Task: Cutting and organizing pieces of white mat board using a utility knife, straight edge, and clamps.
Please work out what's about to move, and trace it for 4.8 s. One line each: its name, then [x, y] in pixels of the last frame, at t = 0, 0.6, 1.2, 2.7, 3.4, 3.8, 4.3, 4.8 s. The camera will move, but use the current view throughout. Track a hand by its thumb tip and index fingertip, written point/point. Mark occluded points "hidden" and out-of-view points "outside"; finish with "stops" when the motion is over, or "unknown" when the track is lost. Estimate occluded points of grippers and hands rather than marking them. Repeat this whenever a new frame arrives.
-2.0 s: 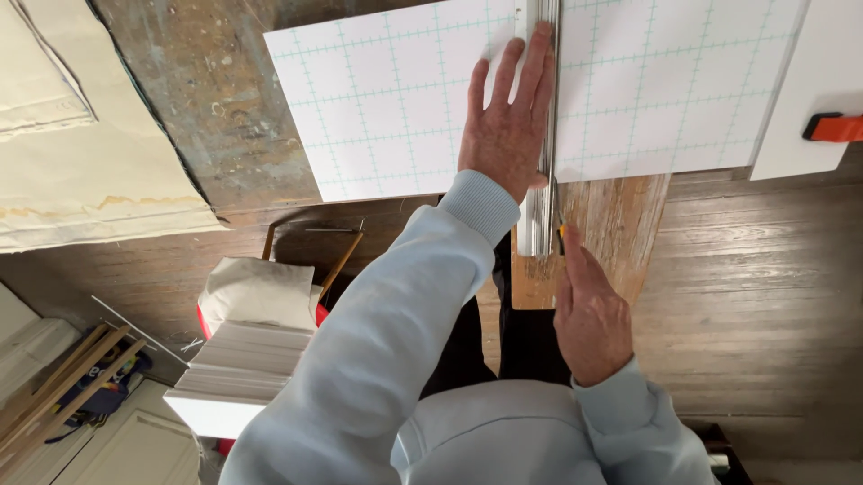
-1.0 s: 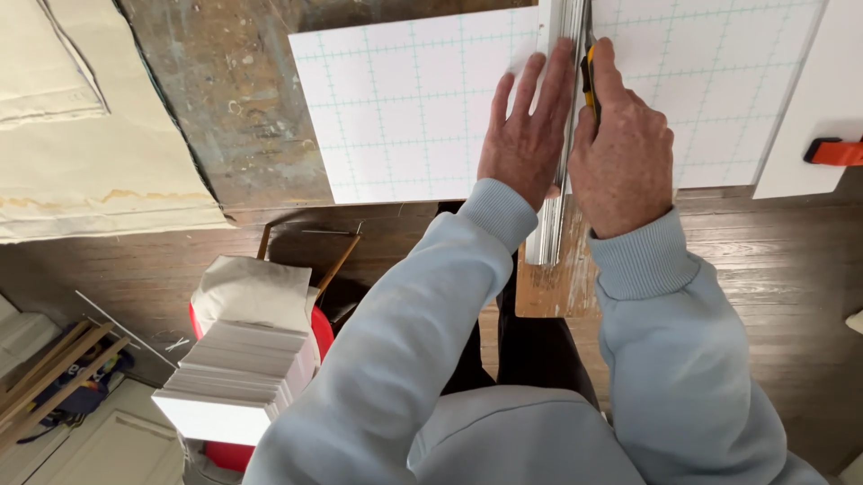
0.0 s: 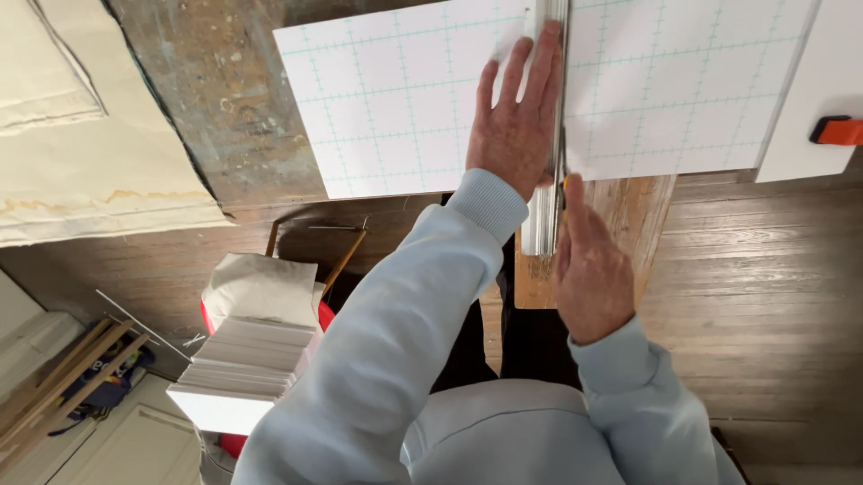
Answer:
yellow and black utility knife: [565, 189] [573, 280] [574, 43] [568, 74] [566, 93] [565, 152] [558, 225] [559, 276]
metal straight edge: [550, 101] [541, 99] [546, 93] [549, 93] [545, 94] [546, 100] [547, 100] [541, 118]
left hand: [532, 147]/[547, 44] [541, 182]/[547, 44] [530, 123]/[552, 39] [546, 126]/[553, 56] [541, 157]/[555, 48] [544, 158]/[555, 46] [537, 161]/[555, 45] [548, 186]/[553, 49]
right hand: [561, 227]/[579, 171] [569, 303]/[578, 253] [573, 81]/[598, 3] [572, 114]/[589, 47] [563, 136]/[588, 68] [560, 191]/[582, 134] [559, 257]/[572, 211] [559, 304]/[571, 262]

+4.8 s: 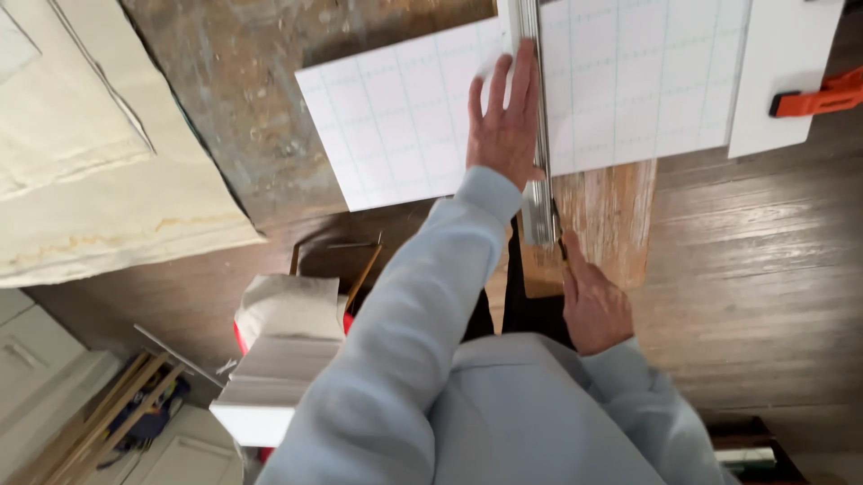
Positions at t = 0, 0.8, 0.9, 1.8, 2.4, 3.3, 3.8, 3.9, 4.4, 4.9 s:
yellow and black utility knife: [562, 245] [547, 32] [548, 38] [551, 152] [561, 215] [547, 46] [551, 127] [550, 139] [558, 204] [584, 132]
metal straight edge: [531, 105] [532, 81] [533, 82] [532, 86] [538, 86] [531, 84] [536, 87] [531, 85] [535, 90] [531, 83]
left hand: [545, 166]/[534, 43] [531, 145]/[531, 38] [526, 119]/[532, 38] [522, 124]/[532, 39] [544, 165]/[536, 38] [523, 125]/[533, 37] [531, 125]/[534, 30] [533, 133]/[532, 43] [534, 153]/[531, 43] [534, 166]/[525, 43]
right hand: [565, 272]/[571, 232] [550, 63]/outside [550, 66]/[559, 2] [553, 183]/[562, 134] [564, 247]/[570, 205] [552, 73]/[558, 10] [555, 159]/[563, 106] [552, 168]/[561, 121] [564, 235]/[566, 191] [580, 161]/[591, 100]

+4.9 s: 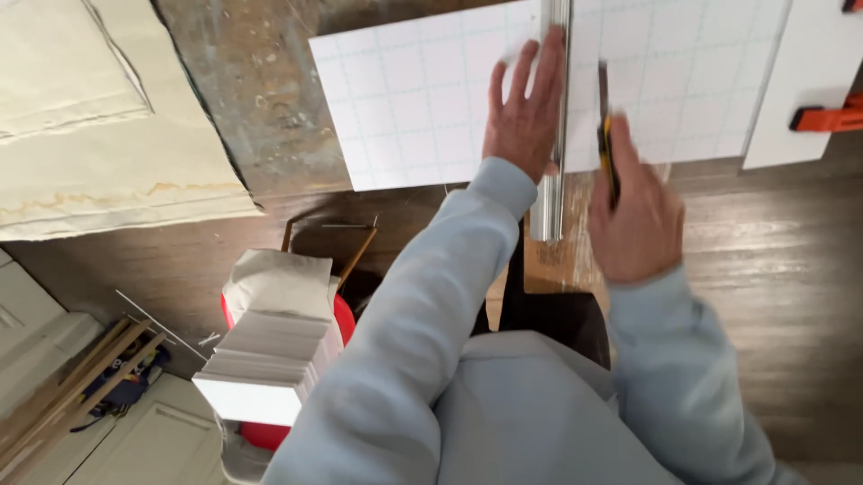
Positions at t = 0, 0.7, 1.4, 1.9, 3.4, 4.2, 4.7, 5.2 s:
yellow and black utility knife: [607, 145] [571, 80] [568, 189] [818, 222] [795, 166] [776, 202] [660, 147] [611, 154]
metal straight edge: [553, 92] [551, 93] [552, 95] [551, 89] [547, 82] [552, 71] stops
gridded white mat board: [667, 75] [667, 75] [667, 75] [667, 75] [678, 77] [667, 88] [295, 155] [201, 173]
orange spring clamp: [832, 119] [832, 119] [832, 119] [832, 119] outside outside [412, 116] [237, 102]
plain white board strip: [805, 70] [805, 70] [805, 70] [805, 70] [815, 39] outside [344, 53] [218, 67]
left hand: [546, 175]/[553, 51] [535, 111]/[563, 45] [537, 154]/[552, 59] [558, 179]/[565, 50] [561, 120]/[555, 55] [571, 136]/[548, 101] [231, 237]/[237, 208] [127, 245]/[142, 215]
right hand: [599, 174]/[617, 114] [571, 104]/[588, 45] [567, 220]/[578, 175] [753, 216]/[781, 215] [814, 148]/[800, 128] [856, 161]/[841, 126] [646, 159]/[663, 151] [485, 44]/[441, 51]

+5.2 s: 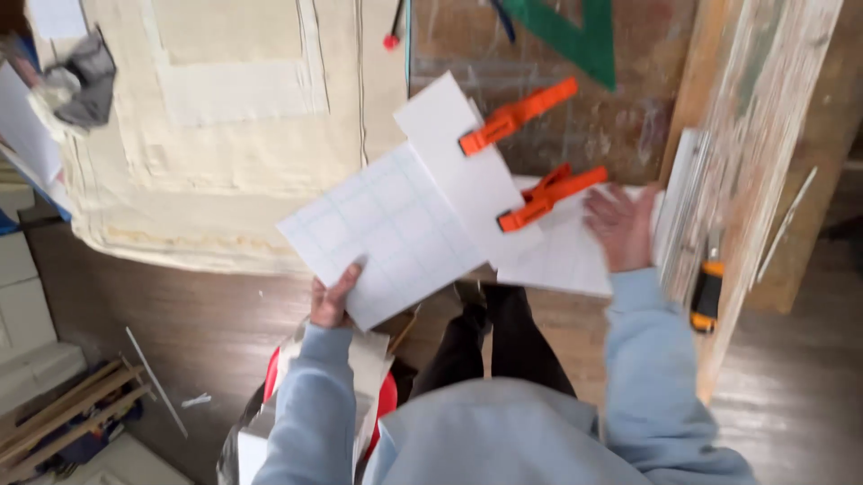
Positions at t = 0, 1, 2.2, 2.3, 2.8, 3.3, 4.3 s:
gridded white mat board: [398, 232] [330, 168] [330, 150] [334, 151] [299, 130] [301, 141] [263, 235]
orange spring clamp: [549, 197] hidden [573, 114] stops
orange spring clamp: [512, 117] [409, 39] [418, 26] [424, 30] outside [459, 21] [301, 22]
plain white board strip: [468, 168] [348, 69] [329, 27] [339, 33] outside outside [280, 79]
left hand: [354, 272]/[353, 253] [287, 196]/[290, 188] [286, 170]/[290, 163] [290, 172]/[292, 165] [259, 153]/[265, 150] [259, 171]/[261, 164] [248, 283]/[253, 260]
right hand: [657, 193]/[606, 188] [548, 78]/[599, 42] outside/[456, 13] [468, 3]/[461, 15] outside [446, 42]/outside [247, 208]/[232, 147]

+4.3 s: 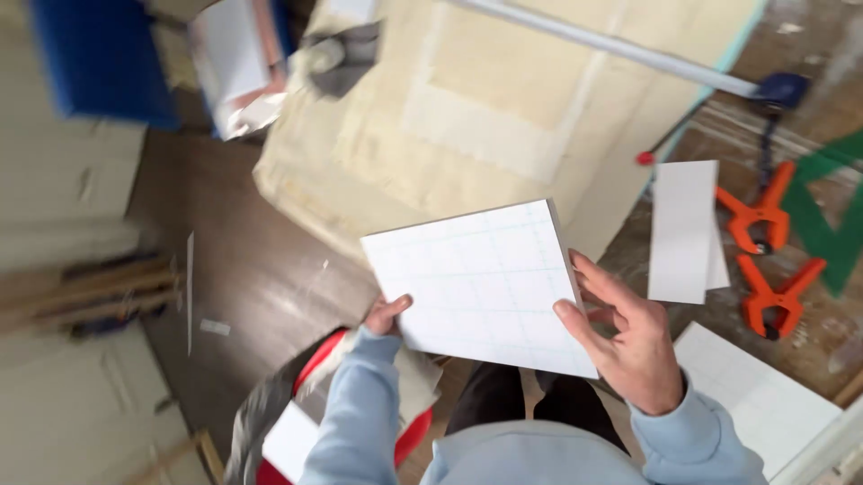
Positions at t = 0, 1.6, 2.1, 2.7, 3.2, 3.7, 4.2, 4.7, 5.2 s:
metal straight edge: [848, 436] [848, 436] [848, 436] [848, 436] [848, 436] [848, 436] [848, 436] [860, 459] [852, 439]
gridded white mat board: [479, 287] [343, 459] [337, 476] [312, 458] [317, 461] [313, 474] stops
left hand: [409, 301]/[412, 276] outside outside outside [301, 477]/[298, 467] outside [636, 474]/[614, 425] [708, 428]/[686, 382] [690, 414]/[664, 364]
right hand: [563, 307]/[574, 248] [374, 474]/[376, 462] [364, 470]/[357, 454] [339, 469]/[334, 441] [308, 467]/[322, 426] outside/[392, 473] outside outside outside

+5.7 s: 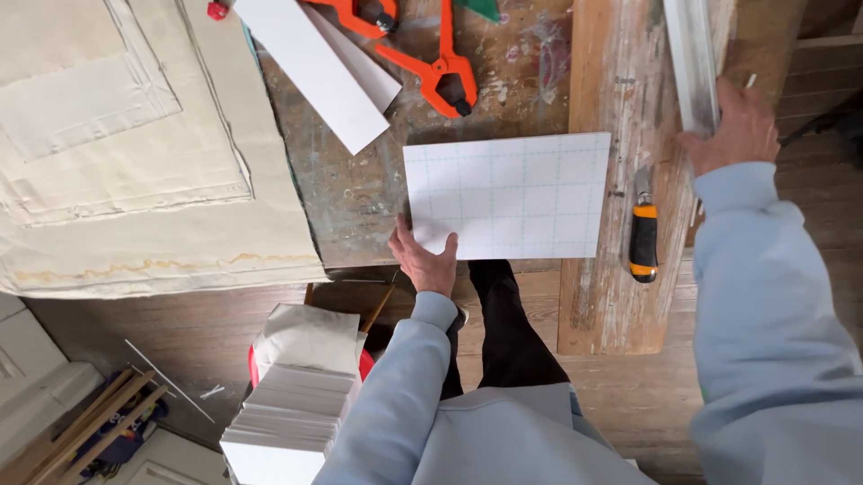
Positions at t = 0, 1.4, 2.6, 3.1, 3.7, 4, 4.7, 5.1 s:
metal straight edge: [692, 47] [666, 132] [666, 132] hidden hidden hidden hidden hidden
gridded white mat board: [506, 197] [429, 237] [372, 233] [280, 448] [269, 477] [278, 462] [280, 462] [284, 454]
left hand: [454, 243]/[400, 218] [368, 277]/[317, 275] [309, 320]/[272, 317] outside outside [287, 482]/outside outside/[281, 484] outside/[296, 472]
right hand: [681, 142]/[710, 109] [442, 229]/[457, 194] [417, 264]/[415, 238] [286, 457]/[269, 437] outside/[249, 475] [266, 477]/[251, 462] [267, 480]/[260, 450] [274, 484]/[281, 444]

